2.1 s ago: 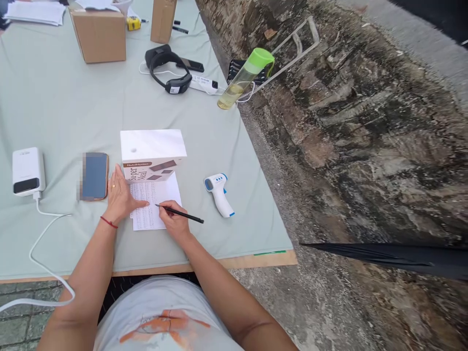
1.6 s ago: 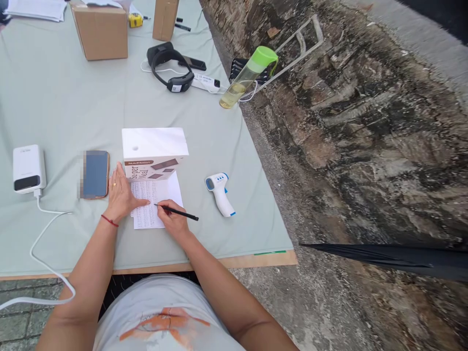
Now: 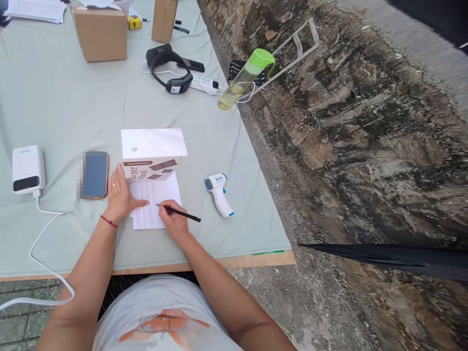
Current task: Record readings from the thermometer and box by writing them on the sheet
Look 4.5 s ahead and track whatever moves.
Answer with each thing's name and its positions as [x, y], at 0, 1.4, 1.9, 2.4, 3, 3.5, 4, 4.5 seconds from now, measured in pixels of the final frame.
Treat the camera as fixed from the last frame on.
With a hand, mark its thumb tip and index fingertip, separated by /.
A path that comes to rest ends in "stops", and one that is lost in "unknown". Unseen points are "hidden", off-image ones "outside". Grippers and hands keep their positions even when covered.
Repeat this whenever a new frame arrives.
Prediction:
black pen: [180, 213] [187, 215] [181, 206] [186, 204] stops
white and blue infrared thermometer: [218, 193] [218, 193] [218, 193] [217, 191] [163, 191] [159, 194] [159, 195] [179, 193]
white Super Meal box: [153, 155] [153, 155] [154, 156] [149, 158] [144, 158] stops
left hand: [148, 204]/[118, 163] [148, 197]/[120, 160] [145, 181]/[125, 154] [128, 172]/[126, 160] [129, 175]/[128, 161] [132, 177]/[130, 163] stops
right hand: [161, 208]/[158, 208] [177, 201]/[171, 194] [186, 196]/[172, 186] [208, 194]/[217, 191] [160, 191]/[156, 201] [155, 193]/[150, 200] [155, 194]/[151, 200] [170, 198]/[168, 195]

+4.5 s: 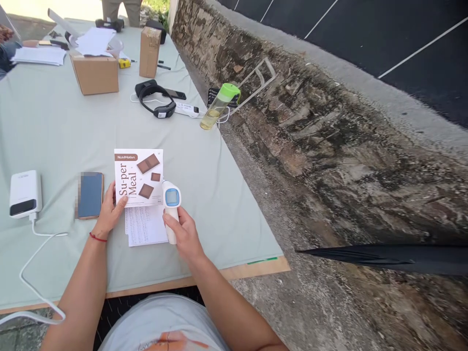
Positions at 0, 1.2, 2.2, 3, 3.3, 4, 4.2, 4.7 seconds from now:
black pen: [177, 218] [177, 218] [187, 226] [173, 223] stops
white and blue infrared thermometer: [171, 209] [199, 203] [201, 207] stops
left hand: [128, 194]/[123, 180] [126, 196]/[111, 179] unknown
right hand: [164, 214]/[162, 211] [195, 208]/[202, 199] [179, 216]/[179, 212] [157, 221]/[156, 223] stops

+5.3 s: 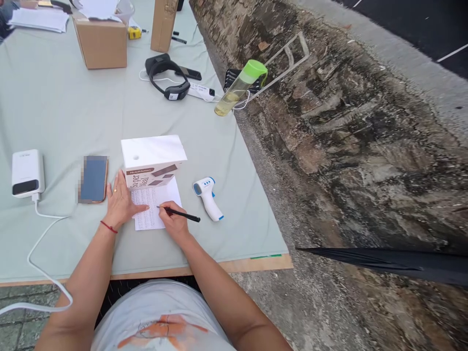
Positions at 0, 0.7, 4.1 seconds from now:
white and blue infrared thermometer: [208, 197] [208, 197] [166, 198]
left hand: [146, 207]/[122, 168] [147, 207]/[122, 168] [139, 182]/[127, 163]
right hand: [161, 208]/[160, 210] [162, 209]/[160, 211] [166, 202]/[160, 201]

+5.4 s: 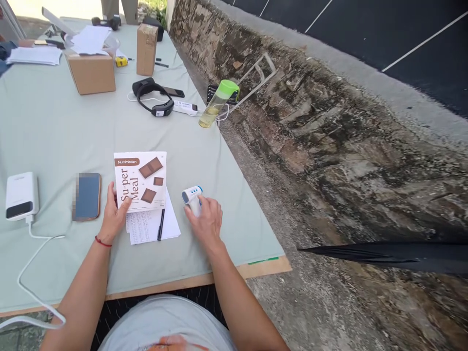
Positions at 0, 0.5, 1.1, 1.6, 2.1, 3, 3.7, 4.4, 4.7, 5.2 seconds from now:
black pen: [161, 225] [168, 220] [180, 229] [179, 220] stops
left hand: [130, 197]/[117, 179] [130, 198]/[105, 177] [146, 218]/[111, 184] [145, 215]/[112, 188] unknown
right hand: [185, 207]/[192, 199] [167, 213]/[163, 203] [168, 219]/[160, 210] [158, 216]/[157, 216] [158, 216]/[157, 215] [157, 219]/[156, 219] stops

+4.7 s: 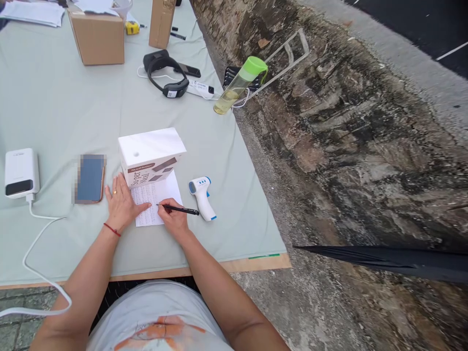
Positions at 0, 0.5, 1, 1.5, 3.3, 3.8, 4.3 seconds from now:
black pen: [178, 209] [179, 209] [179, 209] [180, 209] [182, 218] [165, 212] [166, 212]
white Super Meal box: [151, 157] [151, 157] [151, 157] [151, 157] [151, 157] [150, 156] [138, 160]
right hand: [161, 207]/[160, 208] [161, 207]/[160, 208] [160, 207]/[160, 209] [161, 207]/[160, 208] [169, 205]/[163, 199] [176, 205]/[161, 193] [193, 199]/[201, 194]

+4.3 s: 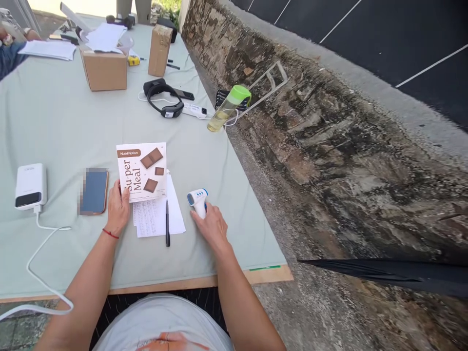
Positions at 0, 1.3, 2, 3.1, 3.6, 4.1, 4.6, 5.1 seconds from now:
black pen: [167, 223] [167, 223] [167, 223] [167, 223] [175, 221] [187, 224] [182, 223] [181, 224]
white and blue infrared thermometer: [200, 206] [160, 201] [187, 207] [199, 208] stops
white Super Meal box: [142, 173] [142, 171] [139, 169] [148, 171] [152, 173] stops
left hand: [128, 187]/[126, 179] [133, 188]/[128, 179] [132, 186]/[128, 178] [137, 193]/[123, 174] [149, 212]/[123, 181] unknown
right hand: [193, 210]/[201, 206] [156, 201]/[153, 206] [182, 209]/[177, 211] [168, 215]/[171, 209] [175, 216]/[172, 205] [167, 218]/[164, 214] [163, 219]/[162, 220] [163, 219]/[161, 221]

